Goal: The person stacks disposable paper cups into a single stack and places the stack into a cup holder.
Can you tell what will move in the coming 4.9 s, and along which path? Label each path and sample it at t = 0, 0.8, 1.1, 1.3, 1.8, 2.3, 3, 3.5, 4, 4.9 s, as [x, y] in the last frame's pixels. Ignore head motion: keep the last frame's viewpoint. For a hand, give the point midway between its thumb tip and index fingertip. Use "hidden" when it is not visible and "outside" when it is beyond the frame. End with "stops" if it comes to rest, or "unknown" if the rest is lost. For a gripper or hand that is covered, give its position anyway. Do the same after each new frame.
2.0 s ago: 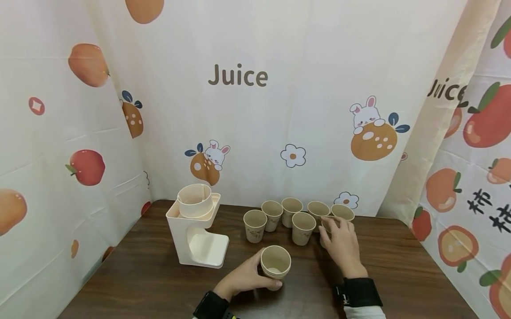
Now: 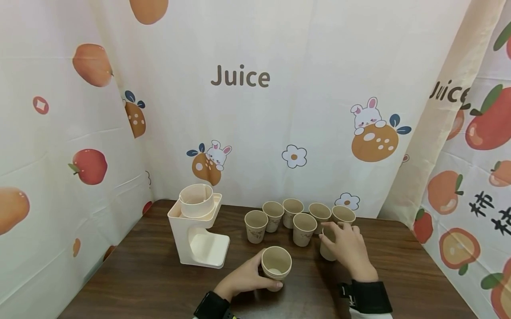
stack of brown paper cups: [276, 266] [276, 266] [276, 266] [275, 266] [276, 267] [276, 267] [274, 274] stops
brown paper cup: [328, 245] [326, 239] [322, 238] [319, 236] [311, 234] [296, 238] [279, 249] [275, 255] [274, 259] [273, 262]
right hand: [323, 232] [322, 227] [318, 225] [314, 225] [305, 225] [290, 233] [269, 248] [264, 256] [262, 260] [263, 263]

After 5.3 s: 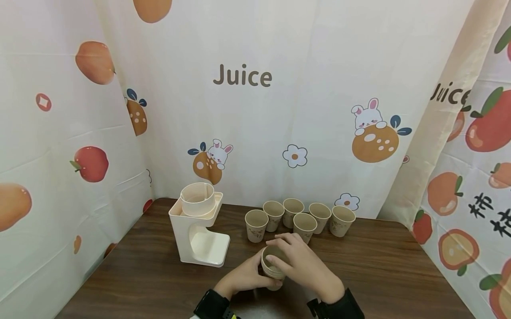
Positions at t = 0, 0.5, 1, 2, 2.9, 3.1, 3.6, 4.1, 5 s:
brown paper cup: [304, 227] [304, 227] [304, 227] [298, 228] [300, 235] [300, 239] [300, 243] [298, 240] [296, 228]
right hand: [268, 254] [285, 240] [295, 228] [297, 222] [295, 227] [294, 232] [294, 237] [293, 234] [290, 225]

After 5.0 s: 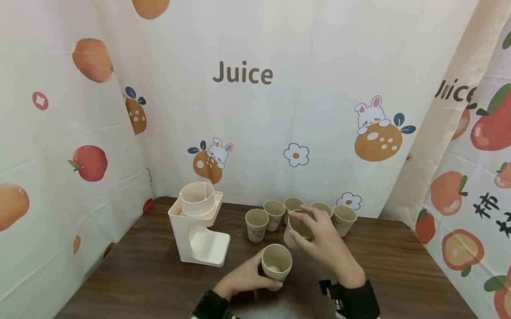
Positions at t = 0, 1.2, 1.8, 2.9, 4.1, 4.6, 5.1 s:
stack of brown paper cups: [276, 265] [275, 271] [273, 275] [269, 274] [272, 267] stops
brown paper cup: [297, 232] [283, 244] [276, 255] [270, 259] stops
right hand: [291, 226] [276, 240] [266, 256] [260, 257] [257, 223] [251, 218] [247, 223]

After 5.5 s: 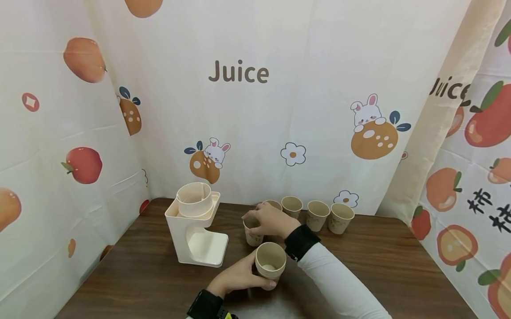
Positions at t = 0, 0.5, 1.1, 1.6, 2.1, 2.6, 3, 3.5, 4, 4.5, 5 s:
brown paper cup: [253, 230] [253, 233] [253, 235] [254, 236] [258, 230] [265, 224] [271, 227] [271, 242] [271, 251] [268, 257] [267, 259]
right hand: [245, 227] [246, 231] [246, 233] [246, 234] [252, 225] [259, 221] [263, 225] [263, 242] [262, 253] [260, 260] [259, 261]

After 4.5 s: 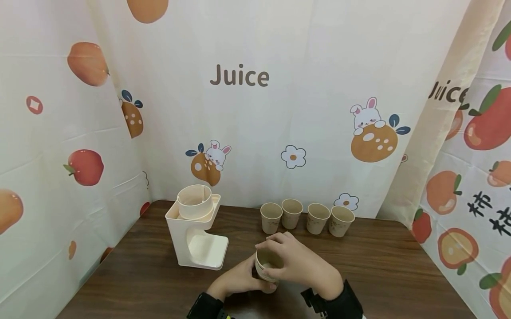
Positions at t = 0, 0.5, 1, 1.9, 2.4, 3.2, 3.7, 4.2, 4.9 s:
right hand: [261, 263] [260, 263] [260, 264] [269, 248] [274, 234] [267, 215] [262, 212] [259, 212] [260, 223]

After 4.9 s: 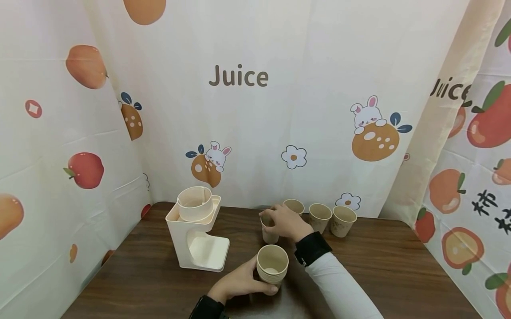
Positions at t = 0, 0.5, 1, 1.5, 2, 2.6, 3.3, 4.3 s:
brown paper cup: [270, 229] [271, 232] [271, 230] [275, 226] [278, 223] [280, 227] [274, 242] [271, 256]
right hand: [261, 224] [262, 230] [265, 226] [269, 221] [271, 218] [271, 223] [267, 240] [262, 259]

